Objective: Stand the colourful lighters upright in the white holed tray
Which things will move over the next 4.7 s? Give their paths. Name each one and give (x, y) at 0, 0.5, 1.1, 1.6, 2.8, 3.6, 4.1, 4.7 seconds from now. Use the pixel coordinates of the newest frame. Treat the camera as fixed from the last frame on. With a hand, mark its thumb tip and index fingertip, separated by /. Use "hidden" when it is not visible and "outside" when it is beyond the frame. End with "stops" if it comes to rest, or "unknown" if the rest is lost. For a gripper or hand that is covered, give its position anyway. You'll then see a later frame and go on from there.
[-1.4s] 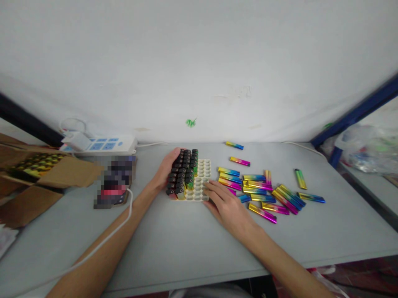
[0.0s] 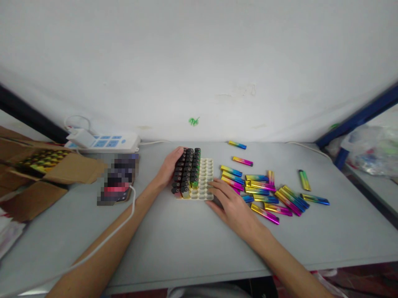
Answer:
right hand: (208, 201)/(204, 189) (208, 200)/(204, 191) (206, 203)/(204, 189) (205, 177)/(206, 178) (205, 171)/(203, 175) (204, 173)/(204, 178) (239, 171)/(234, 173) (204, 175)/(203, 178)

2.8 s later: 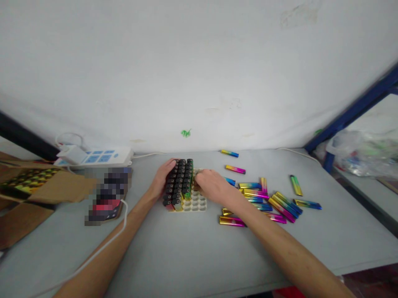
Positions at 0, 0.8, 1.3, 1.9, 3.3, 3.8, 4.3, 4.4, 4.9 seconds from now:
green and gold lighter: (296, 185) (296, 185) (296, 185) (296, 185) (296, 185) (296, 185) (296, 185) (296, 185) (289, 171)
left hand: (179, 161)/(183, 166) (178, 159)/(182, 167) (176, 159)/(180, 168) (176, 158)/(180, 167) (170, 160)/(175, 161) unknown
right hand: (198, 182)/(198, 186) (198, 184)/(199, 189) (231, 181)/(227, 182) (198, 186)/(198, 189) (199, 184)/(199, 190) (198, 185)/(199, 190) (213, 180)/(211, 179) (253, 174)/(251, 174) (278, 170)/(281, 174)

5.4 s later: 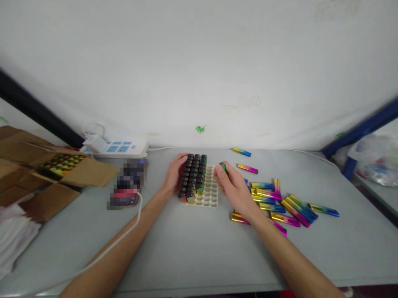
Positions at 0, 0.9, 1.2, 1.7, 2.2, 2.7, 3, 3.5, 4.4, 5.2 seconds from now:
green and gold lighter: (225, 169) (219, 183) (213, 183) (204, 190) (198, 190) stops
blue and gold lighter: (304, 207) (304, 207) (304, 207) (304, 207) (304, 207) (304, 207) (304, 207) (304, 207) (295, 197) (290, 192)
left hand: (190, 157)/(191, 157) (190, 158)/(192, 158) (190, 159)/(192, 158) (191, 158)/(192, 158) (191, 159)/(192, 159) (190, 158)/(192, 158) (189, 157)/(191, 158) (180, 153)/(190, 152) stops
right hand: (215, 167)/(217, 180) (207, 181)/(213, 186) (209, 183)/(212, 188) (203, 193)/(211, 201) (195, 199)/(201, 196) (232, 187)/(234, 196) (301, 193)/(309, 216) (354, 218)/(362, 250) (294, 197)/(295, 198) (289, 209)/(288, 195)

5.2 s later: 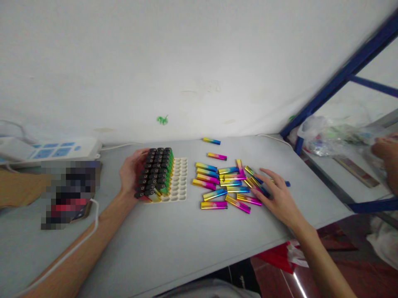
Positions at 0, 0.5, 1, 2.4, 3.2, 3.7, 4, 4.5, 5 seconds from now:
green and gold lighter: hidden hidden (230, 175) (210, 167) (196, 170) (192, 172) (178, 183) (164, 195) (162, 194)
pink and gold lighter: (238, 204) (237, 204) (237, 223) stops
pink and gold lighter: (249, 199) (251, 210) (253, 220) (241, 205) stops
right hand: (254, 189)/(253, 177) (238, 195)/(232, 180) (245, 198)/(237, 185) (209, 162)/(209, 160) (183, 166)/(197, 182) (181, 170)/(188, 178) (174, 180)/(184, 188) (166, 199)/(175, 201) (167, 204)/(175, 204)

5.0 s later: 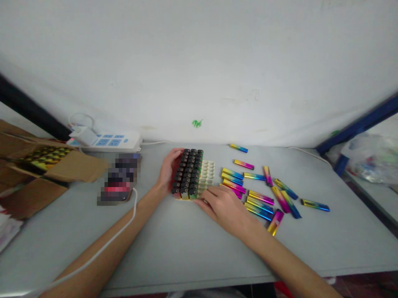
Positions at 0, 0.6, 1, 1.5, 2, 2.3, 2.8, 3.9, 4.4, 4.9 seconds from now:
blue and gold lighter: (238, 148) (238, 148) (239, 146) (234, 162) (234, 166) (231, 168) (222, 163) (208, 155) stops
blue and gold lighter: (231, 202) (231, 202) (231, 202) (231, 202) (231, 202) (231, 202) (231, 202) (231, 202) (228, 196) (235, 168)
right hand: (195, 202)/(202, 203) (247, 152)/(245, 150) (239, 151)/(241, 149) (236, 148)/(230, 154) (222, 161)/(233, 175) (221, 167)/(229, 176) (214, 162)/(218, 170) (226, 176)/(226, 175) (234, 200)/(234, 196) (233, 160)/(233, 165)

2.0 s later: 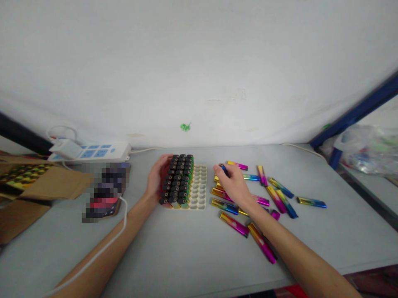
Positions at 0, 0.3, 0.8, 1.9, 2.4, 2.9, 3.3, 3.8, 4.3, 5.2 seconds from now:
blue and gold lighter: (224, 171) (222, 172) (211, 169) (196, 161) stops
blue and gold lighter: (225, 206) (225, 206) (225, 206) (225, 206) (222, 201) (224, 173) (217, 173) (226, 177) (211, 167) (197, 164)
left hand: (171, 152)/(177, 155) (171, 158)/(175, 157) (171, 157)/(174, 159) (172, 158)/(175, 158) (173, 158)/(174, 157) (170, 156)/(175, 157) (166, 155)/(174, 157) (163, 154)/(174, 156) (167, 157)/(174, 157) (173, 158)/(175, 157)
right hand: (213, 166)/(225, 179) (213, 171)/(221, 180) (204, 168)/(209, 175) (218, 181)/(219, 179) (228, 205)/(228, 201) (221, 166)/(223, 170) (212, 173)/(212, 183) (215, 172)/(219, 183) (206, 165)/(209, 173) (217, 162)/(218, 164)

